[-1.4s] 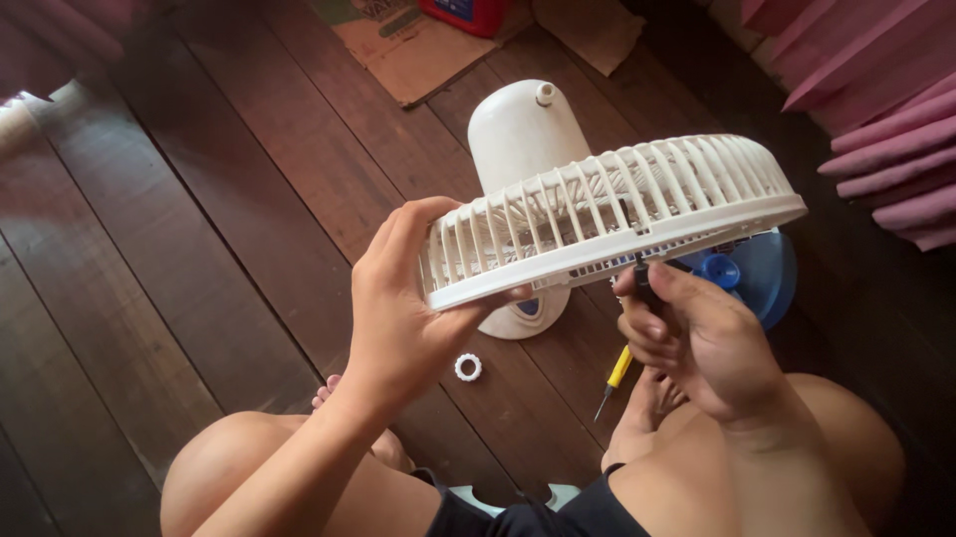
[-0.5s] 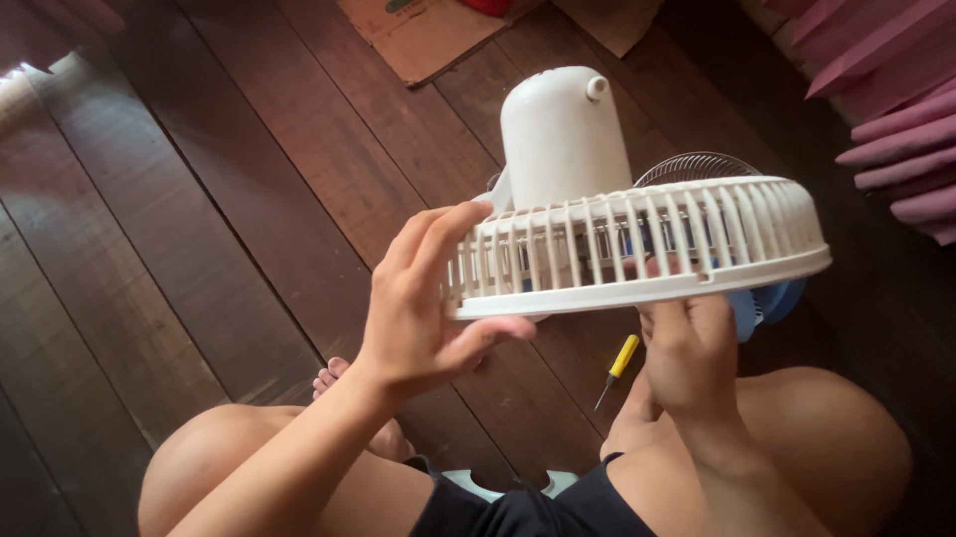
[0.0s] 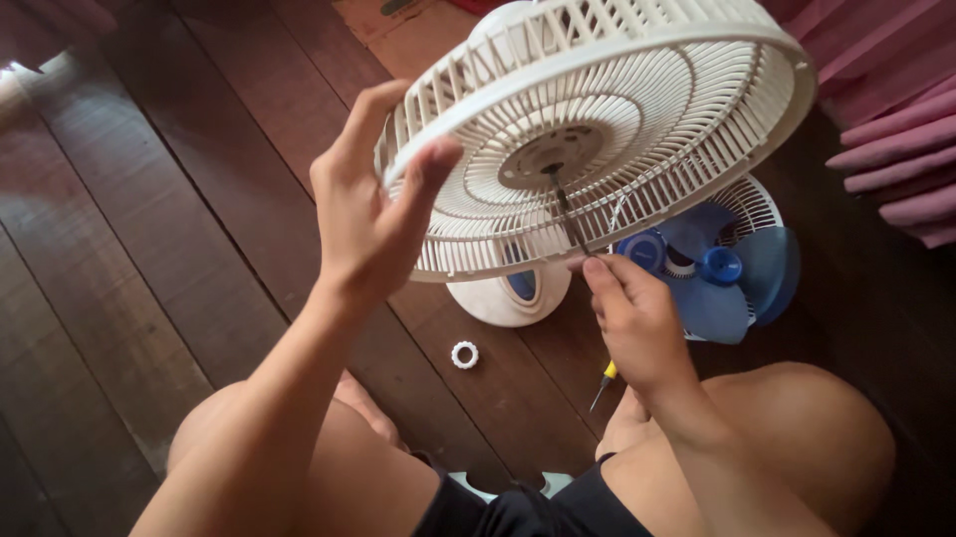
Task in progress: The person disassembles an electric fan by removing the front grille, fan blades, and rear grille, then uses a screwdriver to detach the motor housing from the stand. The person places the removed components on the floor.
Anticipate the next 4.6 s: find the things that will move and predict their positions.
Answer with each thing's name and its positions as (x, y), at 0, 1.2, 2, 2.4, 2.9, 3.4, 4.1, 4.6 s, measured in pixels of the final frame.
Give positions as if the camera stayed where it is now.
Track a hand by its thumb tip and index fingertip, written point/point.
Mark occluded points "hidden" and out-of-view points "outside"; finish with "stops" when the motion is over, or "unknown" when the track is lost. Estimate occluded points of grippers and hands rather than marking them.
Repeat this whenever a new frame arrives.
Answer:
white plastic rear fan grille: (583, 134) (542, 97) (545, 92) (545, 99) (561, 114) (561, 117) (573, 122) (590, 136)
black double-ended screwdriver: (583, 246) (520, 170) (513, 163) (521, 167) (589, 155) (583, 155) (588, 159) (586, 188)
white fan motor housing on stand: (515, 30) (495, 273) (495, 266) (507, 272) (530, 266) (530, 269) (542, 270) (535, 281)
left hand: (459, 139)/(429, 101) (391, 50)/(388, 43) (441, 95)/(398, 66) (409, 81)/(385, 67) (405, 91)/(390, 72) (411, 92)/(392, 70) (446, 110)/(406, 91) (484, 120)/(435, 94)
right hand: (594, 265)/(572, 269) (533, 178)/(505, 198) (518, 169)/(502, 185) (522, 172)/(519, 187) (599, 159)/(594, 183) (587, 157)/(582, 173) (592, 167)/(595, 172) (584, 194)/(592, 198)

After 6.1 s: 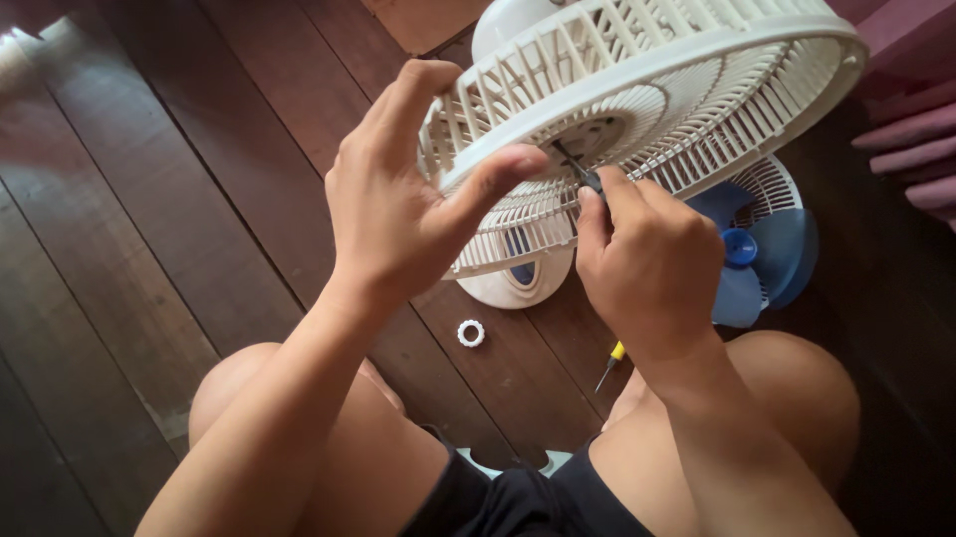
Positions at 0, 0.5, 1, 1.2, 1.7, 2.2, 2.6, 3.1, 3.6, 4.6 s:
white plastic rear fan grille: (620, 116) (631, 126) (630, 143) (633, 145) (629, 162) (647, 157) (661, 168) (668, 215) (686, 223) (684, 202)
black double-ended screwdriver: (589, 179) (591, 183) (643, 216) (650, 206) (638, 200) (648, 204) (652, 225) hidden hidden hidden
white fan motor housing on stand: (515, 27) (540, 32) (541, 34) (542, 35) (535, 52) (532, 63) (528, 83) (535, 109) (541, 116) (542, 105)
left hand: (543, 166)/(461, 99) (564, 192)/(478, 101) (540, 183)/(469, 112) (541, 186)/(472, 114) (553, 224)/(494, 110) (581, 232)/(491, 143) (610, 271)/(506, 167) (572, 350)/(528, 212) (584, 362)/(571, 251) (547, 308)/(546, 199)
right hand: (588, 193)/(600, 184) (588, 188)/(594, 186) (628, 208)/(634, 201) (638, 203)/(641, 206) (629, 199)/(632, 200) (634, 196)/(635, 199) (631, 204)/(634, 215) (622, 220)/(635, 209) (629, 251)/(628, 228) (656, 229)/(663, 219)

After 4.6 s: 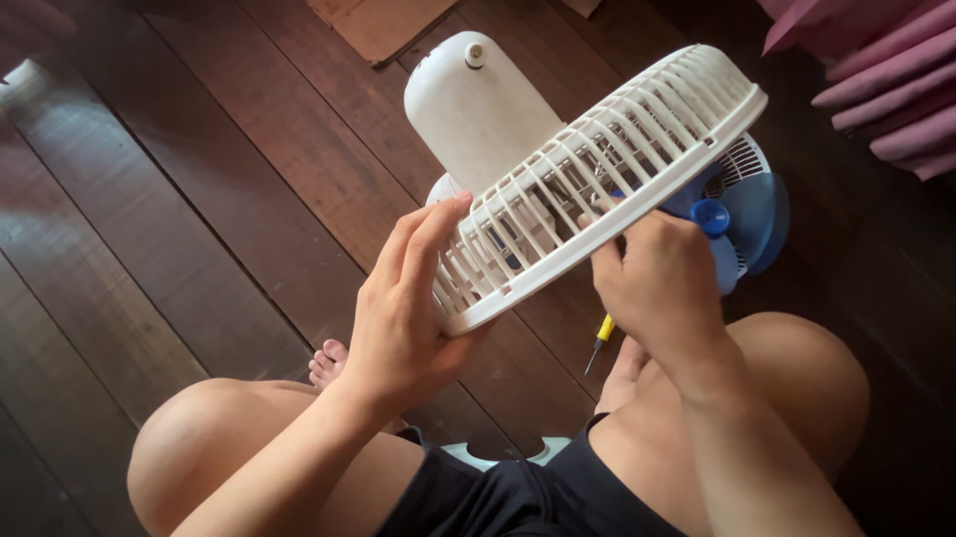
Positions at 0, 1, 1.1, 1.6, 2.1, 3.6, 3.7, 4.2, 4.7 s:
white plastic rear fan grille: (595, 186) (561, 169) (561, 161) (608, 205) (621, 248) (265, 118) (222, 125) (226, 226) (280, 241)
black double-ended screwdriver: hidden (578, 212) (582, 212) hidden hidden (562, 205) (519, 203) (411, 232) (403, 280)
white fan motor housing on stand: (478, 107) (447, 97) (449, 101) (468, 127) stops
left hand: (486, 302)/(459, 198) (517, 320)/(453, 201) (516, 323)/(458, 203) (484, 305)/(457, 226) (487, 323)/(475, 246) outside outside (117, 306)/(143, 299) (234, 316)/(245, 312)
right hand: (588, 215)/(597, 204) (580, 220)/(590, 226) (577, 217)/(585, 217) (587, 229)/(598, 236) (683, 277)/(695, 265) (534, 217)/(538, 199) (487, 224)/(491, 191) (381, 244)/(395, 215) (427, 339)/(439, 306)

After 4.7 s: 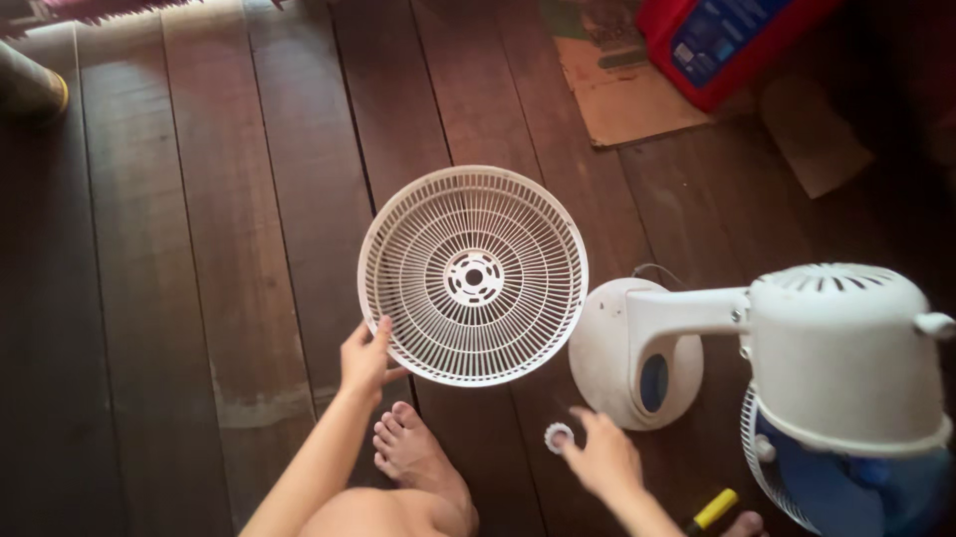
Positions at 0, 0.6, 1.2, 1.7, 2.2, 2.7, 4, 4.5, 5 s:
black double-ended screwdriver: (597, 389) (544, 406) (607, 436) (690, 475) outside outside (935, 407) outside outside
white plastic ring nut: (559, 437) (533, 389) (510, 323) stops
white fan motor housing on stand: (844, 358) (844, 358) (844, 358) (844, 358) (844, 358) (885, 325) (868, 306) (865, 316) (904, 339)
left hand: (387, 319)/(390, 314) (409, 325)/(401, 315) (406, 323)/(371, 325) (500, 254)/(471, 219) (850, 351)/(724, 275) (901, 351)/(826, 253) (835, 340)/(782, 259) (843, 343)/(768, 266) (847, 435)/(827, 294)
right hand: (558, 435)/(577, 403) (528, 403)/(544, 375) (505, 338)/(514, 309) (674, 458)/(677, 427) outside outside (951, 352)/(912, 351) outside/(923, 356) outside

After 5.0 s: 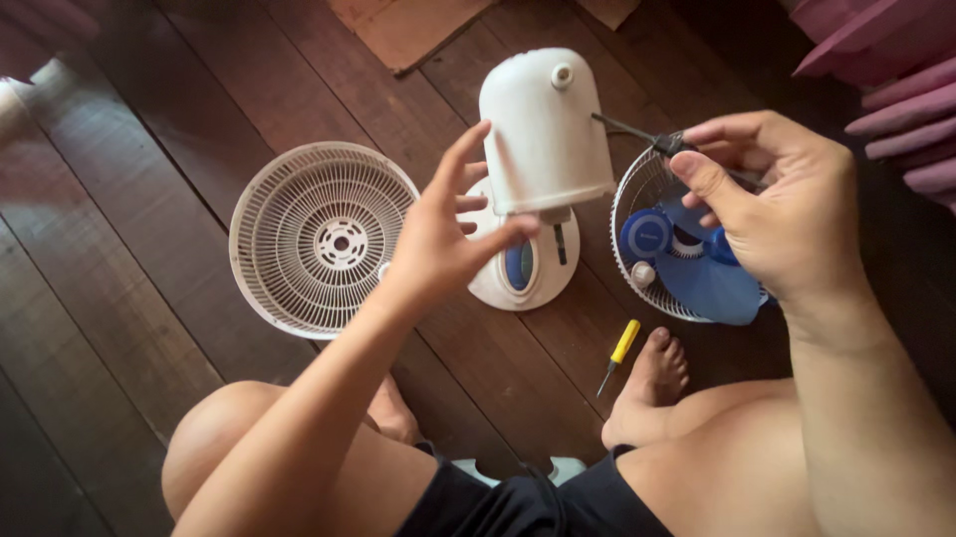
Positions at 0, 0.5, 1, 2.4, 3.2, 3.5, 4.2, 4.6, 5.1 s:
black double-ended screwdriver: (671, 146) (714, 116) (677, 109) (606, 72) (617, 86) (629, 97) (636, 130) (620, 192) (604, 220)
white fan motor housing on stand: (545, 131) (564, 120) (545, 102) (546, 99) stops
left hand: (535, 230)/(484, 122) (521, 202)/(542, 103) (525, 203)/(510, 74) (555, 151)/(506, 55) (555, 150)/(506, 51) (558, 150)/(507, 48) (555, 142)/(507, 43) stops
right hand: (681, 159)/(688, 136) (737, 107)/(725, 100) (665, 114)/(672, 85) (590, 82)/(594, 46) (601, 100)/(603, 74) (608, 112)/(613, 86) (616, 145)/(634, 123) (600, 196)/(627, 175) (582, 227)/(608, 217)

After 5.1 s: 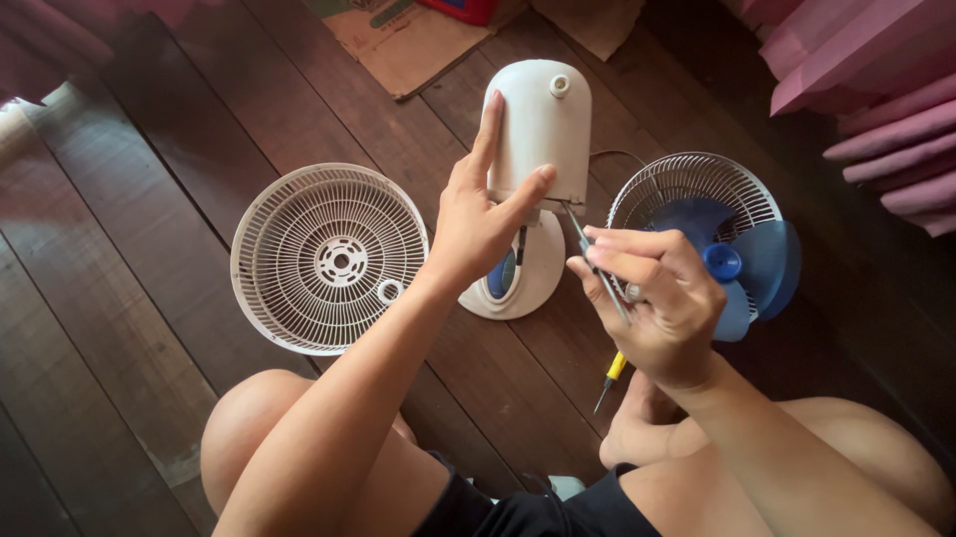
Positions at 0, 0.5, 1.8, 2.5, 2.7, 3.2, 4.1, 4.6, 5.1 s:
black double-ended screwdriver: (593, 257) (565, 253) (589, 140) (452, 155) (473, 147) (488, 154) (491, 163) (488, 172) (480, 195)
white fan motor housing on stand: (538, 134) (532, 133) (536, 149) (533, 159) (532, 159) (521, 163) stops
left hand: (549, 176)/(492, 88) (550, 174)/(483, 95) (539, 167)/(479, 119) (430, 124)/(442, 121) (456, 115)/(466, 113) (480, 118)/(490, 112) (486, 132)/(490, 146) (484, 148)/(481, 149) (491, 201)/(482, 191)
right hand: (573, 263)/(596, 253) (562, 280)/(560, 273) (578, 166)/(599, 125) (532, 267)/(553, 126) (545, 266)/(551, 144) (535, 264)/(535, 150) (500, 278)/(527, 141) (508, 262)/(537, 132) (515, 261)/(538, 129)

